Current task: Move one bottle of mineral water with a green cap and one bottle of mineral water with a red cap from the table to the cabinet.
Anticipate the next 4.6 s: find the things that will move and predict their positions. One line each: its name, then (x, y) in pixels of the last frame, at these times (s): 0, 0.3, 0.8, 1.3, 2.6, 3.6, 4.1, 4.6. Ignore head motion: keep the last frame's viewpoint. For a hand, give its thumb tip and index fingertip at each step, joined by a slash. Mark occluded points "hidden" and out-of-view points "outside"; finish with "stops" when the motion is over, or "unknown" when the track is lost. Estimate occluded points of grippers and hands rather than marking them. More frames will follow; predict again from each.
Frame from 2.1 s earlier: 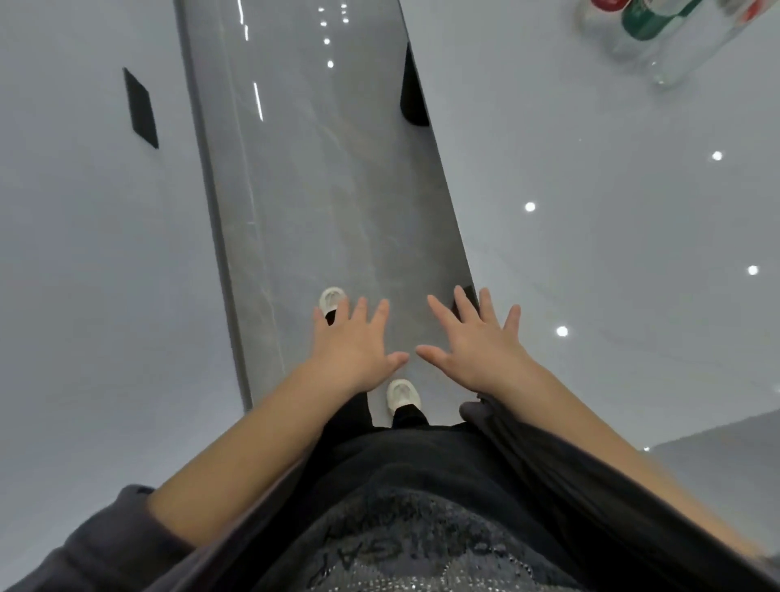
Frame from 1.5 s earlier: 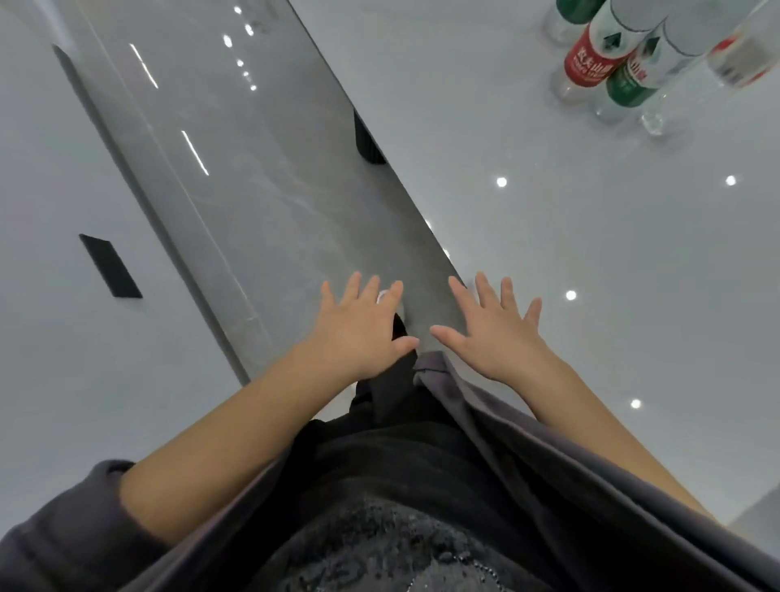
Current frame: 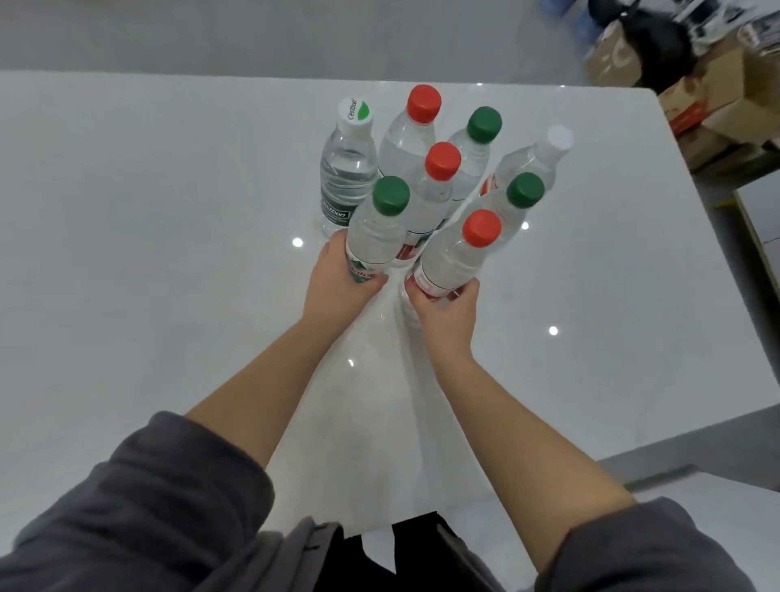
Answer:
green-capped water bottle: (374, 234) (374, 267) (369, 312) (432, 389) hidden hidden hidden hidden
red-capped water bottle: (451, 260) (451, 281) (447, 312) (480, 401) hidden hidden hidden hidden
left hand: (386, 278)/(358, 239) (385, 302)/(357, 260) (380, 349)/(358, 304) (414, 409)/(406, 376) unknown
right hand: (407, 280)/(447, 271) (409, 304)/(448, 285) (402, 338)/(430, 316) (449, 416)/(468, 402) unknown

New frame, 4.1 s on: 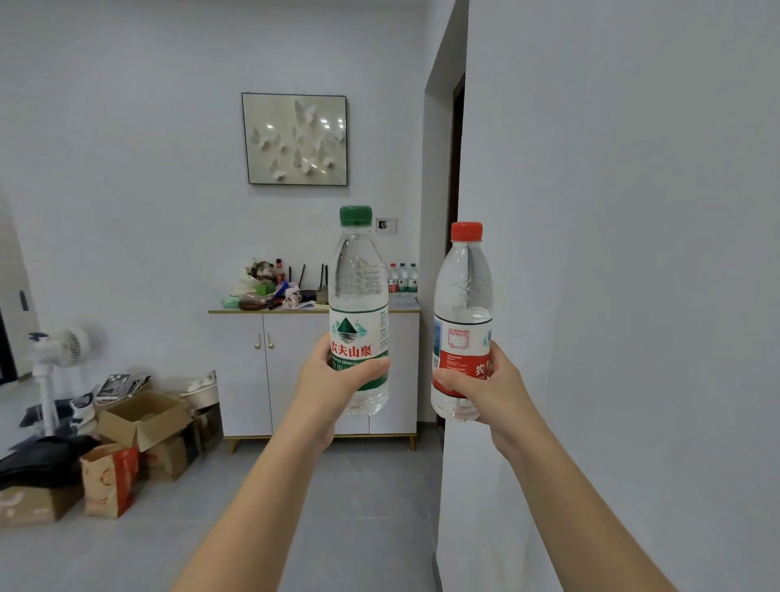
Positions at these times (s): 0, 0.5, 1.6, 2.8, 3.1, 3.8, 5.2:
green-capped water bottle: (358, 311) (375, 282) (361, 265) (384, 255) (387, 263) (395, 276) (403, 279)
red-capped water bottle: (462, 321) (432, 291) (399, 272) (408, 258) (410, 266) (415, 282) (415, 284)
left hand: (390, 361)/(368, 331) (395, 319)/(379, 298) (372, 284)/(363, 274) (391, 268)/(385, 261) (393, 276)/(388, 271) (400, 291)/(394, 286) (406, 294)/(400, 289)
right hand: (433, 373)/(455, 341) (413, 324)/(428, 301) (385, 288)/(397, 277) (398, 271)/(406, 264) (401, 277)/(409, 271) (406, 290)/(414, 286) (410, 294)/(417, 291)

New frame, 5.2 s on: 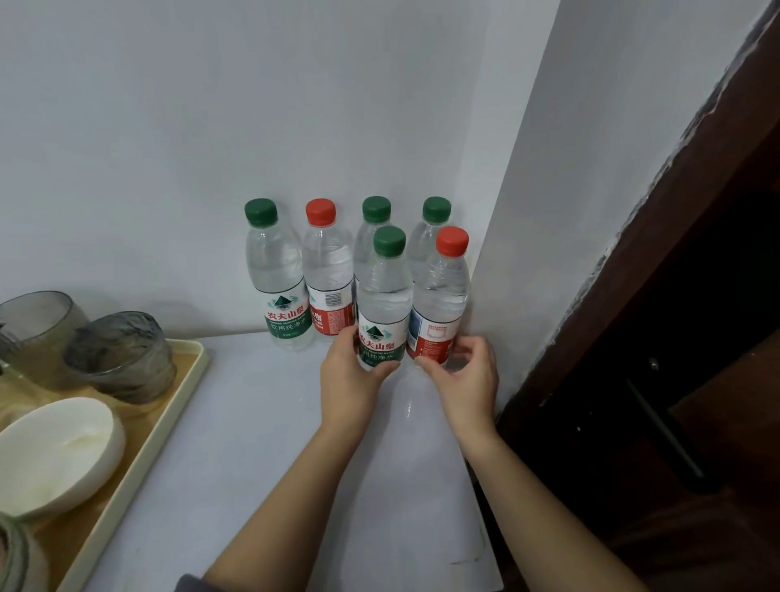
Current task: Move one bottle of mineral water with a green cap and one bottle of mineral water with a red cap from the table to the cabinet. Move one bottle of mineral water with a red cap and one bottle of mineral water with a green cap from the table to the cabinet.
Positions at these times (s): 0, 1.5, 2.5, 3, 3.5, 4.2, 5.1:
green-capped water bottle: (385, 302) (370, 425) hidden hidden hidden hidden hidden
left hand: (396, 364)/(369, 329) outside unknown
right hand: (416, 359)/(449, 345) outside unknown

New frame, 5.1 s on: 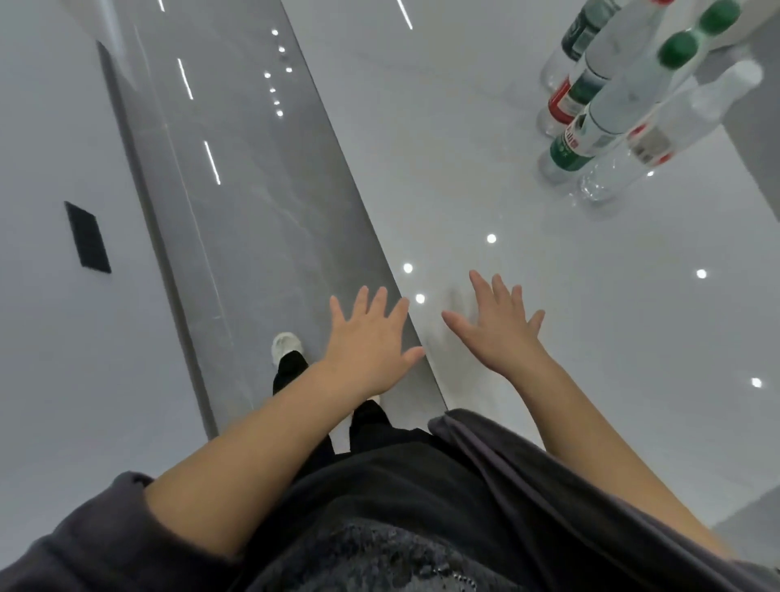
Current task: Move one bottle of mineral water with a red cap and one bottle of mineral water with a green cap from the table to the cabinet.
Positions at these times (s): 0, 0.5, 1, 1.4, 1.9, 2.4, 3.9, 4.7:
red-capped water bottle: (597, 71) (597, 71) (597, 71) (608, 71) (601, 82) (546, 95) hidden hidden
green-capped water bottle: (613, 112) (613, 112) (613, 112) (611, 136) (568, 151) (544, 172) hidden hidden
left hand: (423, 342)/(405, 289) (414, 187)/(425, 151) (477, 149)/(491, 123) (547, 113)/(572, 80) (561, 111)/(576, 90) (508, 119)/(531, 104) unknown
right hand: (446, 308)/(475, 268) (458, 202)/(505, 198) (524, 162)/(574, 181) (556, 128)/(594, 153) (529, 135)/(539, 169) (502, 151)/(520, 181) unknown

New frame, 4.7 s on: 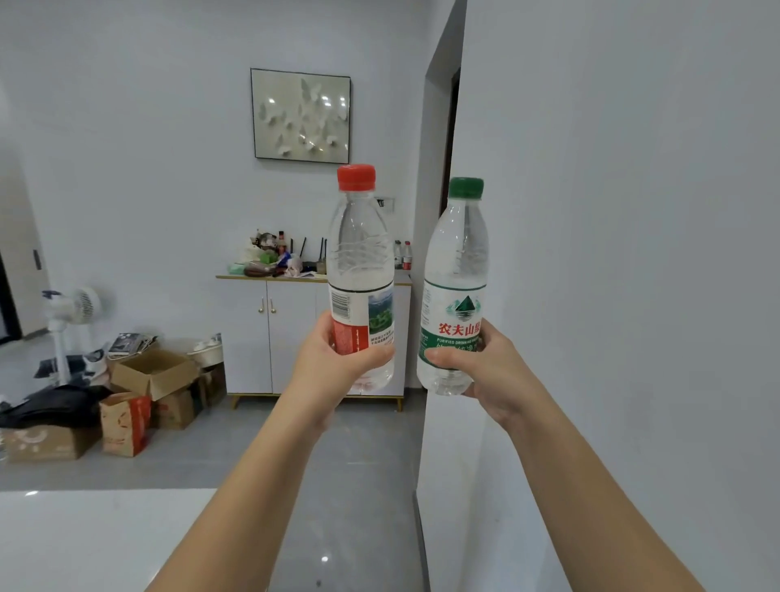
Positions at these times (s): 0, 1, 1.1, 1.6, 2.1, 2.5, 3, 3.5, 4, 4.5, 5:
red-capped water bottle: (361, 281) (381, 236) (381, 236) (358, 237) (346, 232) (358, 235) (367, 227) (370, 226) (378, 236) (380, 248) (379, 252)
green-capped water bottle: (455, 288) (437, 247) (433, 246) (399, 248) (387, 237) (391, 238) (392, 230) (390, 230) (392, 239) (392, 254) (389, 255)
left hand: (393, 351)/(371, 313) (396, 277)/(385, 256) (395, 275)/(383, 255) (371, 266)/(362, 252) (356, 257)/(349, 246) (366, 257)/(360, 247) (374, 245)/(367, 236) (377, 243)/(371, 236) (383, 252)/(379, 248) (384, 265)/(379, 259) (383, 270)/(378, 264)
right hand: (423, 358)/(437, 323) (417, 284)/(430, 262) (414, 281)/(426, 260) (386, 274)/(397, 258) (376, 260)/(387, 246) (382, 259)/(389, 248) (385, 249)/(391, 238) (384, 246)/(390, 237) (387, 256)/(392, 248) (388, 270)/(392, 264) (384, 271)/(390, 265)

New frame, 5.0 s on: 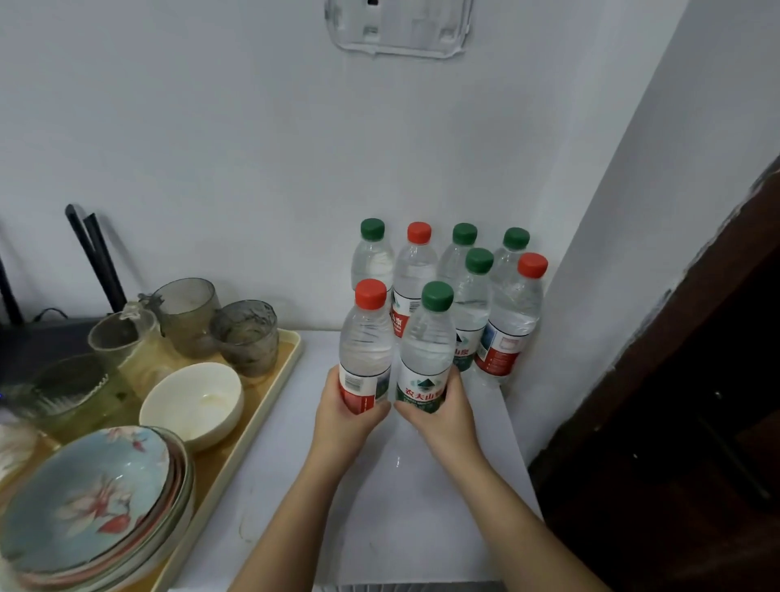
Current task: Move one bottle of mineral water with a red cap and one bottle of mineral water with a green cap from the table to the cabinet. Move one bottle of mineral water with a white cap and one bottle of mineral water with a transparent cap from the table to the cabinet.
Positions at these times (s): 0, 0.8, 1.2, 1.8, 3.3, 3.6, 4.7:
red-capped water bottle: (366, 352) (371, 307) (371, 308) (373, 313) hidden hidden hidden
green-capped water bottle: (425, 352) (417, 311) (417, 310) (422, 314) hidden hidden hidden
left hand: (388, 408)/(366, 371) (388, 363)/(366, 339) (389, 368)/(359, 335) (335, 520)/(264, 482) unknown
right hand: (393, 407)/(426, 360) (403, 373)/(425, 379) (405, 372)/(422, 375) (346, 503)/(342, 433) unknown

